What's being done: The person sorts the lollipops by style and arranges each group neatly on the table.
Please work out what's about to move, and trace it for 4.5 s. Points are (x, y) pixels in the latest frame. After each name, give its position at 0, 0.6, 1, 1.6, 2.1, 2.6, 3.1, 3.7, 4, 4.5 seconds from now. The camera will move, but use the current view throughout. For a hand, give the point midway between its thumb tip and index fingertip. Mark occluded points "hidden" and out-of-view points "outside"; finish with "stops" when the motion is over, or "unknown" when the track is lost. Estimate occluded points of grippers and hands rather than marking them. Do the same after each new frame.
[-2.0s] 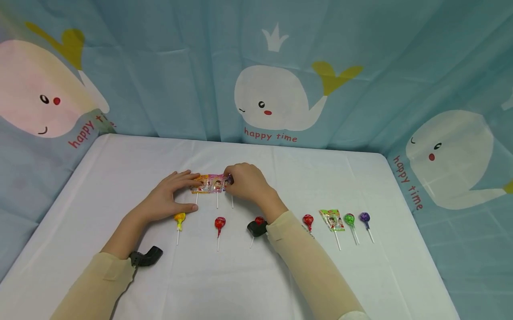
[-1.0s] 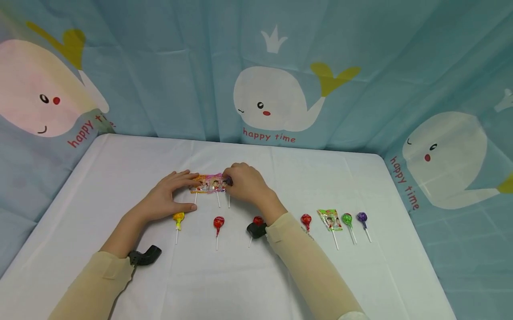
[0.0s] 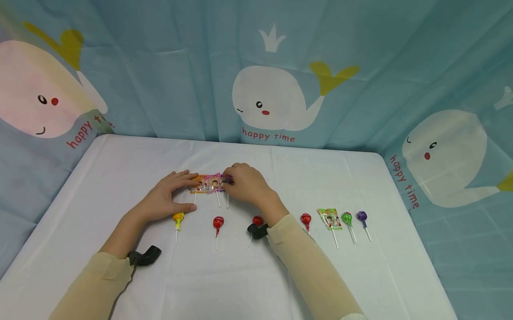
right hand: (218, 182) (218, 183) (222, 184) (231, 187) (236, 188) (243, 191) (252, 193) (261, 195) (265, 196) (274, 198)

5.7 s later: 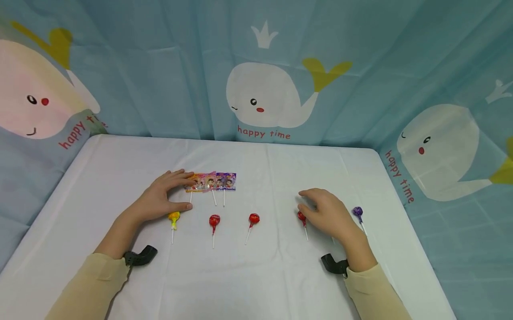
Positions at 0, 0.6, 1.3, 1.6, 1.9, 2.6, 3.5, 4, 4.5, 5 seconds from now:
right hand: (295, 202) (304, 205) (313, 210) (316, 213) stops

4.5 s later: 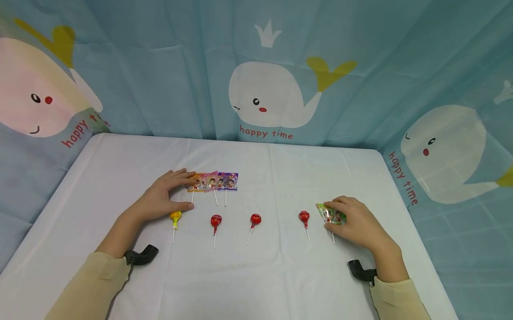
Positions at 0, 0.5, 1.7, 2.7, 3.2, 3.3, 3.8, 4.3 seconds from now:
flat lollipop in green wrapper: (331, 213) (331, 213) (325, 208) (311, 200) (304, 195) (302, 193) (293, 188) (283, 184)
right hand: (322, 216) (321, 215) (317, 211) (304, 204) (296, 198) (294, 196) (284, 191) (274, 187)

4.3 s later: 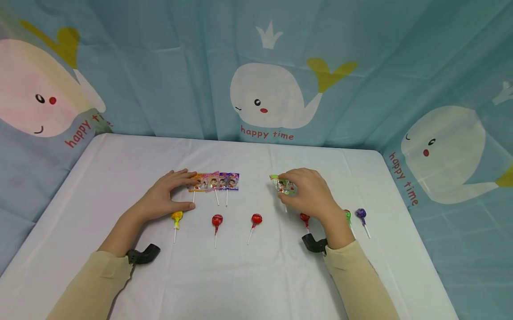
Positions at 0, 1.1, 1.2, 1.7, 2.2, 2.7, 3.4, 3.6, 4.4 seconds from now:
flat lollipop in green wrapper: (284, 184) (266, 181) (264, 181) (256, 180) (249, 180) (248, 180) (245, 182) stops
right hand: (275, 187) (258, 183) (256, 183) (248, 183) (240, 181) (239, 182) (237, 185) stops

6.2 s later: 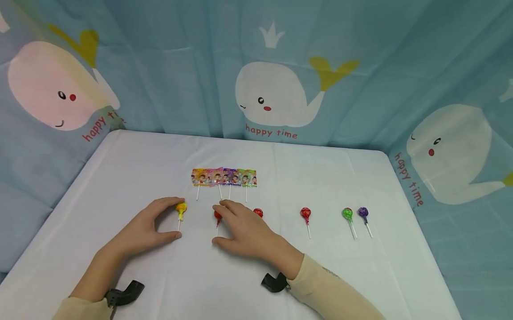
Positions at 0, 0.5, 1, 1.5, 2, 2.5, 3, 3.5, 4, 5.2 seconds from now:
yellow round lollipop: (181, 211) (182, 211) (193, 210) stops
red round lollipop: (218, 216) (219, 216) (218, 216) (218, 215) (218, 216) (218, 216) (218, 215) (215, 213) (209, 212) (206, 213)
left hand: (176, 220) (177, 220) (187, 219) stops
right hand: (207, 225) (209, 223) (209, 223) (209, 223) (209, 224) (209, 225) (209, 224) (207, 221) (200, 219) (197, 220)

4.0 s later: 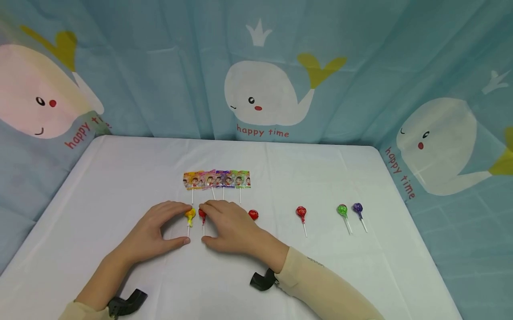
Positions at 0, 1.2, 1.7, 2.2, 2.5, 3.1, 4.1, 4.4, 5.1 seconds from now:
right hand: (194, 224) (191, 225) (191, 226) (192, 225) (194, 223) (208, 221) (228, 219) (235, 220) (241, 224)

